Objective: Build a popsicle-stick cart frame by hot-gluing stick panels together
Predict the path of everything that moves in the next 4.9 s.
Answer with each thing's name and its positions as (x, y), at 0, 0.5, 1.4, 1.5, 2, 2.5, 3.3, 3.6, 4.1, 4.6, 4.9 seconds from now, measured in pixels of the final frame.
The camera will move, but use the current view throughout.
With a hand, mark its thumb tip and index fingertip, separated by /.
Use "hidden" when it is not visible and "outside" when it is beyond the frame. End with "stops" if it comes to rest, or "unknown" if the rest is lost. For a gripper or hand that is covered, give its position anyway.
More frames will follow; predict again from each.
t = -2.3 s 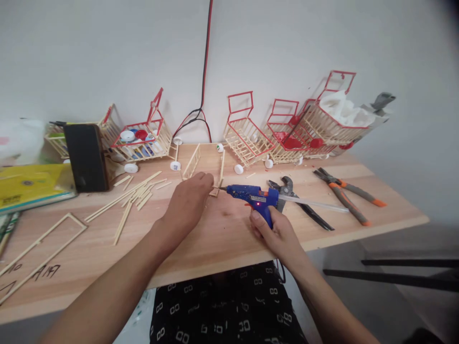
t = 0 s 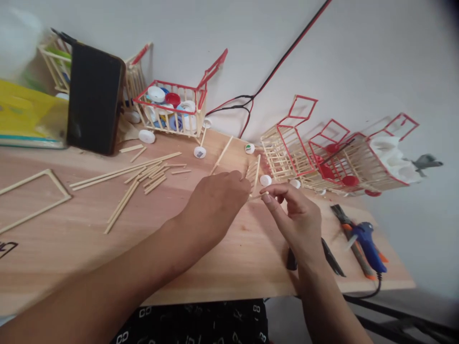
unpainted wooden stick cart frame: (236, 173) (234, 176) (236, 175) (235, 175) (237, 175) (241, 175) (241, 182) (236, 184) stops
left hand: (236, 192)/(235, 202) (238, 195)/(237, 204) (236, 196)/(237, 206) (235, 197)/(237, 206) (201, 155)/(205, 154) (223, 178)/(223, 179) (250, 171)/(247, 180) (261, 185)/(257, 194) (260, 183)/(252, 191) (258, 198)/(247, 202) (252, 200)/(246, 202)
right hand: (266, 195)/(263, 196) (265, 196)/(264, 197) (267, 197)/(265, 197) (266, 197)/(265, 196) (266, 197)/(264, 198) (273, 194)/(271, 194) (278, 192)/(277, 192) stops

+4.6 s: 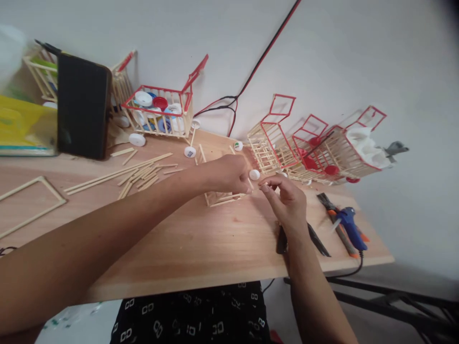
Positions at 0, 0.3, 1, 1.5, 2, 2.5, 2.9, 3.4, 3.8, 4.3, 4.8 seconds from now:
unpainted wooden stick cart frame: (224, 178) (223, 177) (224, 177) (224, 177) (224, 177) (224, 178) (224, 178) (228, 186) (233, 192) stops
left hand: (245, 191)/(235, 194) (240, 193)/(234, 195) (241, 192)/(238, 196) (240, 191)/(240, 196) (239, 191)/(236, 196) (241, 186)/(237, 194) (238, 149)/(233, 157) (199, 215)/(196, 200) (209, 214)/(207, 206) (215, 211)/(213, 198) (213, 211)/(212, 194)
right hand: (263, 186)/(261, 187) (263, 185)/(261, 187) (263, 186)/(261, 188) (263, 186)/(261, 187) (262, 186)/(261, 187) (263, 186)/(260, 187) (265, 187)/(261, 183) (266, 190)/(259, 187) (265, 193)/(256, 192) (265, 195)/(258, 194) (270, 194)/(259, 192)

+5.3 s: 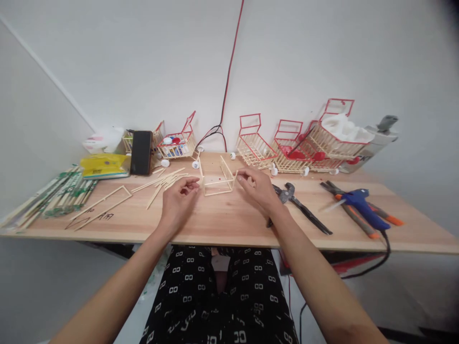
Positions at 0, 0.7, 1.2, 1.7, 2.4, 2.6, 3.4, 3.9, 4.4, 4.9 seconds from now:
left hand: (197, 189)/(198, 180) (198, 188)/(200, 183) (201, 189)/(207, 180) (203, 185)/(209, 182) (218, 162)/(221, 160) (229, 171)/(231, 176) (228, 177)/(225, 186) (215, 162)/(220, 162) (203, 186)/(206, 181) (204, 184)/(206, 183)

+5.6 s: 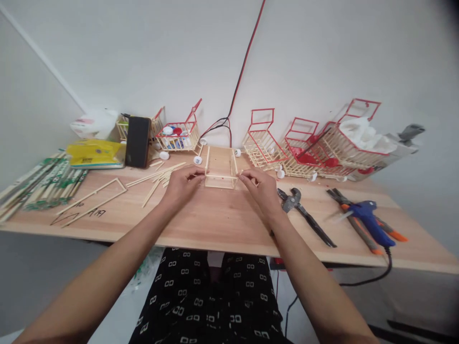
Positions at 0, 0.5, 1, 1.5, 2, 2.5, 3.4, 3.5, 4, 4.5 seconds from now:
left hand: (204, 177)/(207, 175) (207, 179)/(209, 179) (208, 180)/(210, 181) (192, 168)/(195, 162) (221, 185)/(225, 179) (236, 179)/(234, 180) (238, 179)/(232, 183) (238, 179)/(232, 182) (238, 179)/(233, 182) (239, 177)/(240, 175)
right hand: (241, 176)/(240, 179) (242, 175)/(241, 178) (244, 178)/(241, 180) (261, 172)/(251, 175) (258, 172)/(250, 176) (247, 176)/(242, 173) (245, 176)/(241, 178) stops

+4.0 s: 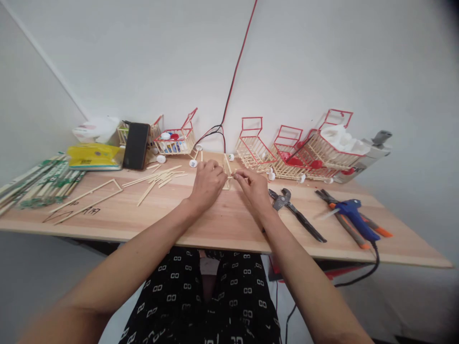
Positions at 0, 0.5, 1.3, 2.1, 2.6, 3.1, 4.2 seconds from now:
left hand: (230, 178)/(225, 181) (230, 175)/(231, 174) (195, 175)/(199, 168) (198, 170)/(200, 165) (201, 176)/(202, 169) (202, 178)/(203, 172) (196, 157)/(201, 154)
right hand: (235, 175)/(232, 178) (236, 174)/(232, 176) (247, 171)/(241, 175) (248, 170)/(246, 181) (245, 173)/(241, 176) (240, 176)/(236, 172) (237, 182)/(236, 180)

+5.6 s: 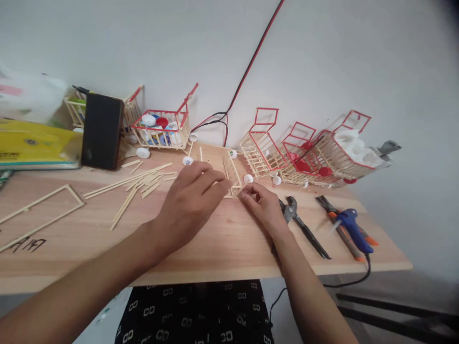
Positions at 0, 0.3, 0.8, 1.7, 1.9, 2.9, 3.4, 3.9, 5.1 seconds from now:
left hand: (224, 191)/(232, 185) (238, 188)/(233, 192) (241, 187)/(232, 193) (238, 183)/(232, 192) (238, 183)/(233, 193) (226, 167)/(224, 172) (197, 169)/(195, 170) (192, 164)/(182, 188) (230, 189)/(229, 193)

